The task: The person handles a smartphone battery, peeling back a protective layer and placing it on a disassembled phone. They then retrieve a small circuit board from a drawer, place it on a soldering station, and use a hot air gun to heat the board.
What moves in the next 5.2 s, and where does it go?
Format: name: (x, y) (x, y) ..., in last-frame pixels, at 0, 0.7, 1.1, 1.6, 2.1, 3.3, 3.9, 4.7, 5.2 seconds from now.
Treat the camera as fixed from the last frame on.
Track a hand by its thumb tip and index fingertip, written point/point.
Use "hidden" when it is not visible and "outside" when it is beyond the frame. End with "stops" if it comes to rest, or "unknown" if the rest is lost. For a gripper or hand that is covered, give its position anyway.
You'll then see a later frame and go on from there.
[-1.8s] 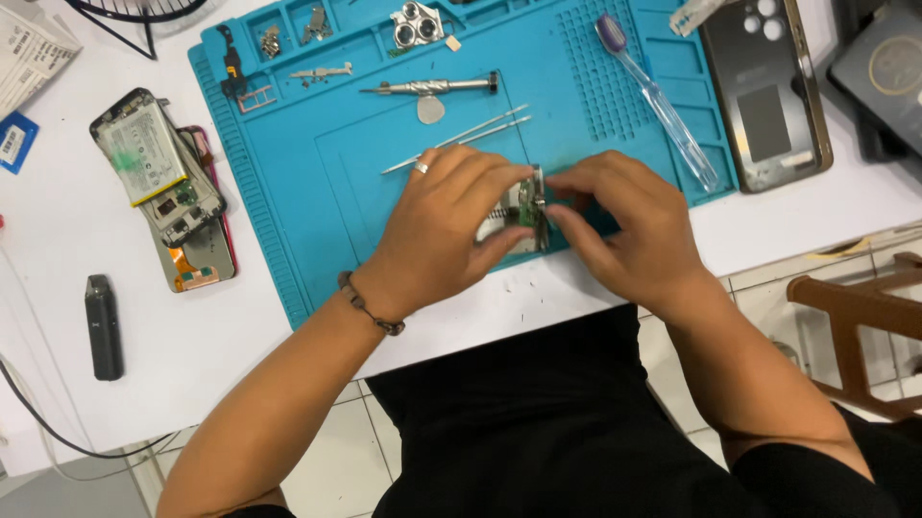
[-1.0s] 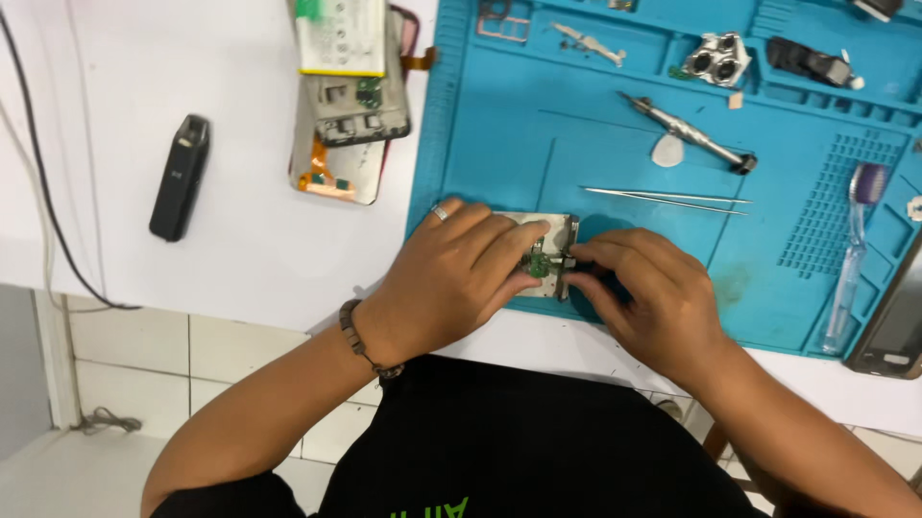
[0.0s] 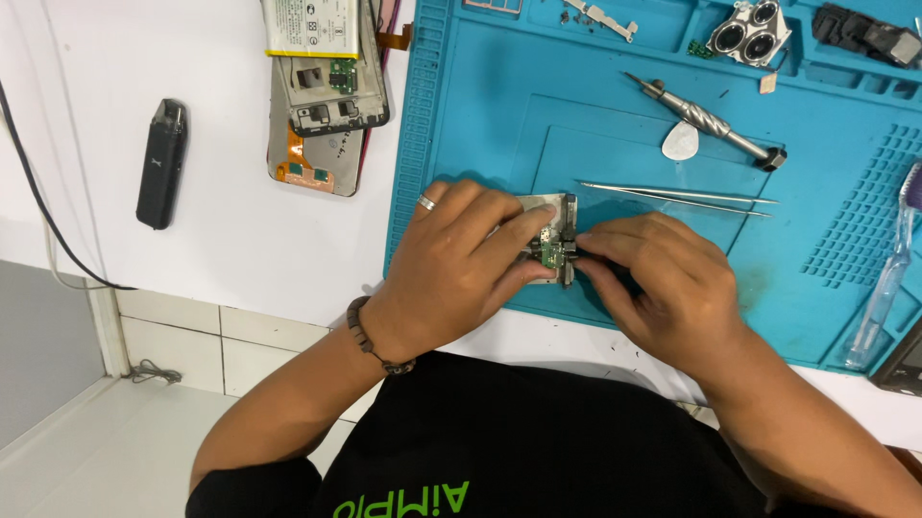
left hand: (558, 270)/(549, 212) (560, 267)/(548, 206) (561, 265)/(547, 204) (564, 266)/(551, 204) (565, 266)/(553, 204) (536, 241)/(529, 247) (534, 245)/(528, 250) (558, 256)/(533, 245) (557, 254)/(532, 249)
right hand: (573, 259)/(584, 243) (570, 258)/(576, 238) (566, 260)/(573, 237) (561, 261)/(565, 232) (561, 258)/(562, 235) (560, 260)/(568, 227) (556, 261)/(564, 229) (571, 260)/(582, 221) (571, 262)/(580, 221)

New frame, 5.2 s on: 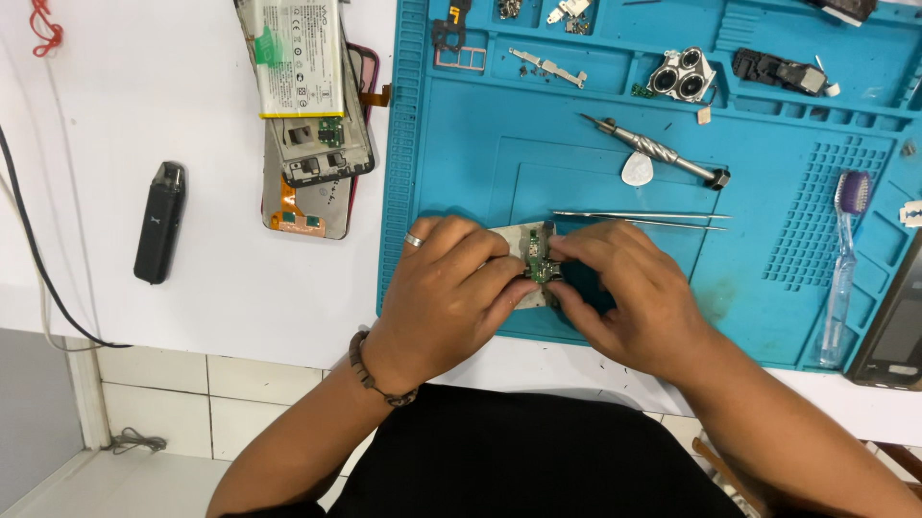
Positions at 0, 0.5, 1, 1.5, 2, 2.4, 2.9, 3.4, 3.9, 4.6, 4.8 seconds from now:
metal circuit board holder with spring clamp: (519, 263) (523, 259) (526, 258) (521, 257) (524, 255) (521, 257) (483, 276) (494, 271) (487, 272) (500, 270) (499, 266)
small green circuit board: (540, 265) (547, 267) (552, 272) (548, 271) (549, 272) (547, 272) (542, 274) (547, 274) (549, 274) (550, 278) (561, 278)
left hand: (537, 276)/(513, 274) (539, 279)/(521, 272) (532, 276)/(520, 276) (528, 276)/(526, 271) (529, 276)/(527, 272) (528, 273)/(529, 268) (465, 293)/(461, 263) (488, 280)/(485, 274) (446, 286)/(448, 273) (498, 278)/(495, 269) (499, 276)/(493, 274)
right hand: (550, 283)/(554, 245) (547, 278)/(543, 247) (552, 278)/(541, 245) (553, 277)/(535, 240) (552, 276)/(535, 241) (554, 277)/(537, 239) (558, 276)/(540, 239) (561, 277)/(545, 236) (561, 277)/(545, 237) (557, 283)/(551, 254) (525, 286)/(519, 281)

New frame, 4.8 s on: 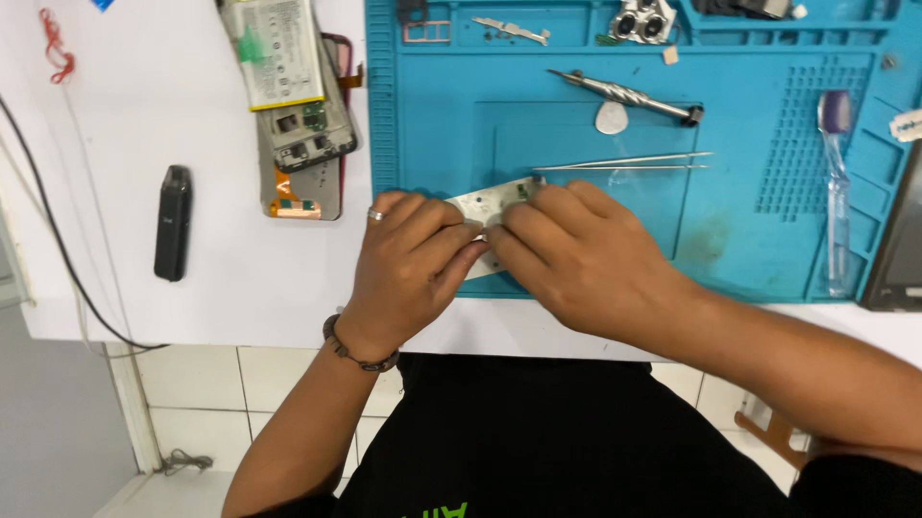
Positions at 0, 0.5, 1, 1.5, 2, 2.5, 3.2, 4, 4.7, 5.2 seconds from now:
metal circuit board holder with spring clamp: (481, 223) (466, 207) (464, 208) (466, 208) (469, 214) (491, 235) (519, 219) (513, 227) (519, 228) (526, 224)
small green circuit board: (523, 193) (523, 193) (523, 193) (523, 193) (523, 193) (523, 193) (555, 217) (550, 219) (547, 221) (543, 209)
left hand: (483, 234)/(478, 234) (466, 232)/(461, 254) (475, 237)/(468, 247) (460, 244)/(462, 255) (461, 241)/(469, 247) (472, 246)/(482, 232) (542, 232)/(546, 203) (545, 235)/(543, 184) (541, 233)/(543, 194) (544, 227)/(538, 196)
right hand: (506, 237)/(502, 235) (486, 236)/(502, 250) (487, 245)/(498, 235) (482, 253)/(487, 230) (482, 243)/(499, 236) (574, 231)/(584, 227) (566, 227)/(563, 207) (565, 228)/(563, 208) (564, 226)/(555, 208) (561, 200)/(553, 205)

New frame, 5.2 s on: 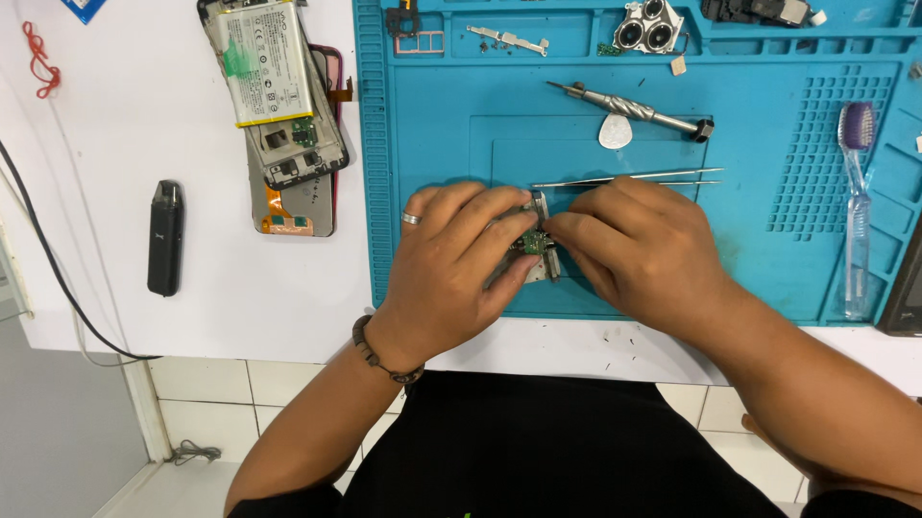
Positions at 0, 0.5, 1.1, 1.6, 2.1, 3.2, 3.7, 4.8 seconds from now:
metal circuit board holder with spring clamp: (521, 245) (526, 247) (511, 245) (490, 250) (488, 248) (490, 249) (490, 251) (505, 247)
left hand: (539, 249)/(534, 216) (536, 248)/(533, 219) (533, 253)/(526, 215) (481, 258)/(467, 252) (475, 263)/(476, 247) (473, 256)/(469, 275) (477, 260)/(478, 259) (461, 253)/(463, 279)
right hand: (558, 221)/(550, 225) (565, 223)/(549, 223) (559, 250)/(556, 226) stops

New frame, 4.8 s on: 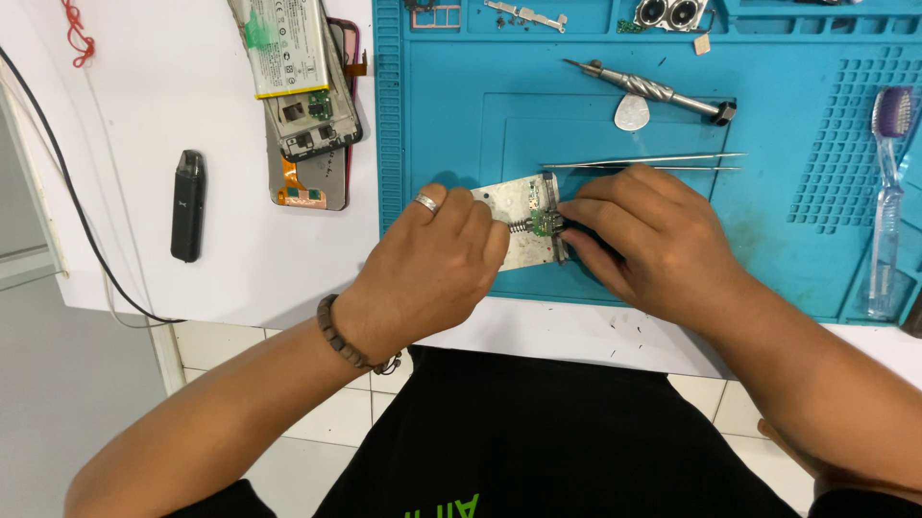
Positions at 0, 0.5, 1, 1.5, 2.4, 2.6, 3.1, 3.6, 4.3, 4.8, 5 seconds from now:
metal circuit board holder with spring clamp: (513, 227) (492, 229) (499, 224) (485, 232) (467, 215) (468, 215) (468, 212) (475, 211) (502, 236) (526, 254) (565, 270)
small green circuit board: (543, 220) (547, 220) (548, 219) (581, 184) stops
metal tweezers: (645, 163) (645, 163) (645, 163) (645, 163) (645, 163) (645, 163) (645, 163) (645, 163) (638, 162) (682, 170) (856, 95)
left hand: (468, 232)/(469, 258) (489, 241)/(464, 232) (484, 227)/(486, 230) (487, 231)/(483, 228) (454, 239)/(451, 255) (454, 238)/(455, 249) (455, 237)/(450, 252) (462, 237)/(471, 230) (476, 242)/(479, 244) (501, 262)/(501, 261) (538, 281)/(537, 277)
right hand: (562, 229)/(563, 208) (560, 226)/(561, 206) (561, 226)/(562, 206) (509, 237)/(507, 233) (477, 228)/(517, 253) (497, 221)/(517, 253) (479, 228)/(516, 253) (517, 227)/(511, 261) (682, 173)/(694, 154) (772, 176)/(744, 187) (911, 122)/(909, 134)

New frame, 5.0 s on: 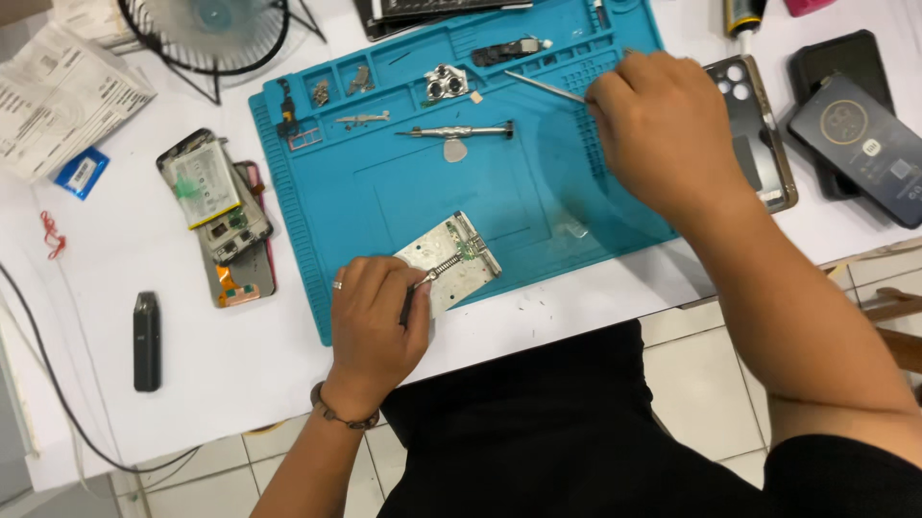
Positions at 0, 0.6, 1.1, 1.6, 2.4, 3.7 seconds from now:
metal circuit board holder with spring clamp: (439, 266) (504, 237) (492, 238) (489, 242) (470, 226) (511, 221)
metal tweezers: (565, 94) (545, 35) (575, 43) stops
left hand: (422, 280)/(423, 280) (489, 252)/(487, 252) (498, 257)/(488, 255) (446, 225)/(447, 181) (439, 223)/(439, 178) (485, 255)/(476, 197)
right hand: (598, 95)/(602, 101) (598, 47)/(592, 68) (535, 222)/(531, 209) (530, 194)/(532, 191) (480, 227)/(499, 207) (531, 210)/(531, 215)

